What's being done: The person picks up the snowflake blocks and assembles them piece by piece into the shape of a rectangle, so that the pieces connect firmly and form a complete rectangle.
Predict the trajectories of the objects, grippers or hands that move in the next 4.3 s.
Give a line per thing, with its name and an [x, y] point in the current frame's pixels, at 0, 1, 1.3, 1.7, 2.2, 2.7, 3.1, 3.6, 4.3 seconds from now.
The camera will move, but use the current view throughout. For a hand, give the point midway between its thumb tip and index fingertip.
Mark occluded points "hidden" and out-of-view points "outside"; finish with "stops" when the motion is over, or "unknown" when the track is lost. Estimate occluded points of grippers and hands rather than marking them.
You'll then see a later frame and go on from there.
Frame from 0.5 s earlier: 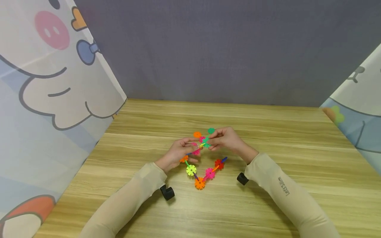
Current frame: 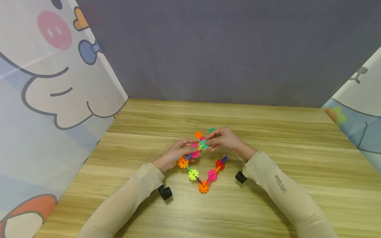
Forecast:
multicolored snowflake block chain: [193, 175] [189, 176] [186, 175] [184, 175] [184, 175] [184, 174] [186, 173] [187, 173] [192, 172]
teal snowflake block: [204, 145] [192, 142] [188, 142] [186, 142] [187, 141] [187, 141] [190, 141] [196, 142] [203, 141]
pink snowflake block: [194, 146] [194, 146] [194, 146] [194, 146] [194, 146] [196, 145] [201, 141] [204, 139] [209, 136]
left hand: [198, 147] [187, 145] [184, 144] [181, 144] [181, 143] [182, 142] [185, 142] [190, 142] [197, 141]
right hand: [206, 142] [201, 141] [197, 143] [193, 146] [192, 148] [195, 147] [201, 141] [207, 137] [211, 136]

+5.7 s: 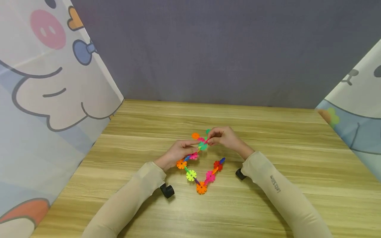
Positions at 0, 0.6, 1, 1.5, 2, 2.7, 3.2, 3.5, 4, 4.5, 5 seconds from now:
multicolored snowflake block chain: [191, 175] [190, 177] [190, 178] [190, 180] stops
teal snowflake block: [203, 146] [200, 146] [199, 146] [194, 147] [193, 150] [191, 150] [191, 149] [192, 150] [193, 151] stops
pink snowflake block: [208, 141] [205, 140] [202, 140] [197, 141] [195, 143] [193, 142] [193, 141] [195, 142] [196, 143] [198, 145] [198, 145]
pink snowflake block: [216, 136] [216, 136] [216, 136] [216, 136] [216, 136] [216, 137] [217, 137] [216, 139] [213, 139] [210, 139] [204, 138]
left hand: [198, 147] [197, 145] [198, 145] [195, 145] [193, 145] [191, 143] [191, 142] [192, 142] [194, 144] stops
right hand: [208, 142] [205, 141] [205, 139] [212, 132] [217, 133] [216, 138] [218, 139] [218, 139] [215, 138] [211, 138] [207, 137]

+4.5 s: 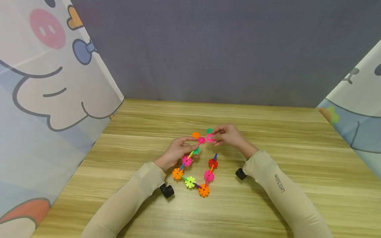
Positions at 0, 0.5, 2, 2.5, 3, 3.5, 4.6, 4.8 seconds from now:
teal snowflake block: [196, 151] [196, 151] [194, 151] [194, 151] [194, 151] [192, 150] [188, 151] [188, 152]
pink snowflake block: [199, 144] [199, 144] [197, 145] [197, 145] [197, 144] [194, 143] [189, 144] [190, 144]
pink snowflake block: [211, 138] [205, 138] [201, 139] [201, 139] [201, 139] [197, 138] [191, 138] [191, 138]
left hand: [197, 145] [197, 144] [195, 144] [195, 144] [195, 142] [194, 139] [188, 138] [189, 138]
right hand: [212, 137] [207, 136] [203, 138] [203, 139] [203, 137] [202, 135] [209, 137] [209, 138]

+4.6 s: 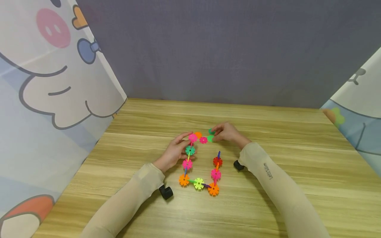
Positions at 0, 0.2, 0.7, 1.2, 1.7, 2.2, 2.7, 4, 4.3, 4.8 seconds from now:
light green snowflake block: [211, 139] [211, 138] [211, 140] [213, 140] [213, 142] [211, 141] [207, 140] [204, 142] stops
right hand: [212, 137] [211, 138] [212, 142] [214, 142] [216, 142] [214, 142] [210, 143] [206, 146] stops

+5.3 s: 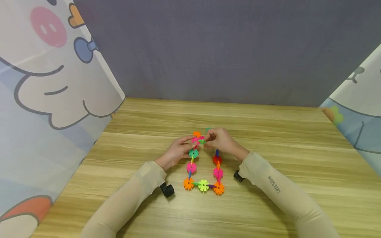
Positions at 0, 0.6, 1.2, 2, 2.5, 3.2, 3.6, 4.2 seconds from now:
teal snowflake block: [208, 130] [208, 130] [208, 130] [210, 131] [210, 131] [211, 135] [212, 136] [212, 140]
right hand: [205, 146] [204, 143] [214, 132] [210, 131] [211, 133] [214, 135] [214, 135] [215, 140]

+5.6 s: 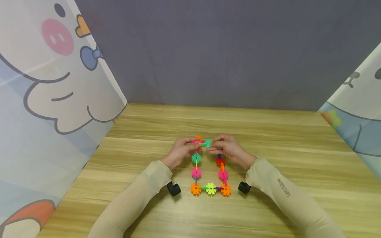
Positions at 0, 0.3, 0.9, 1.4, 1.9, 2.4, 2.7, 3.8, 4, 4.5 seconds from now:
teal snowflake block: [196, 158] [196, 158] [196, 160] [194, 161] [191, 162] [189, 162] [190, 162] stops
pink snowflake block: [196, 151] [195, 150] [195, 152] [194, 153] [190, 154] [187, 154] [188, 154] [191, 153] stops
teal snowflake block: [208, 143] [208, 143] [207, 145] [205, 146] [200, 146] [199, 147] [199, 147] [201, 145] stops
pink snowflake block: [203, 141] [203, 141] [203, 141] [203, 141] [203, 141] [203, 141] [203, 143] [208, 143] [210, 141] [212, 142]
left hand: [199, 144] [200, 142] [200, 142] [198, 143] [194, 144] [191, 145] [192, 145] [194, 144] stops
right hand: [212, 144] [211, 144] [211, 145] [213, 140] [209, 138] [205, 143] [203, 145] [209, 144] [211, 143] [215, 144]

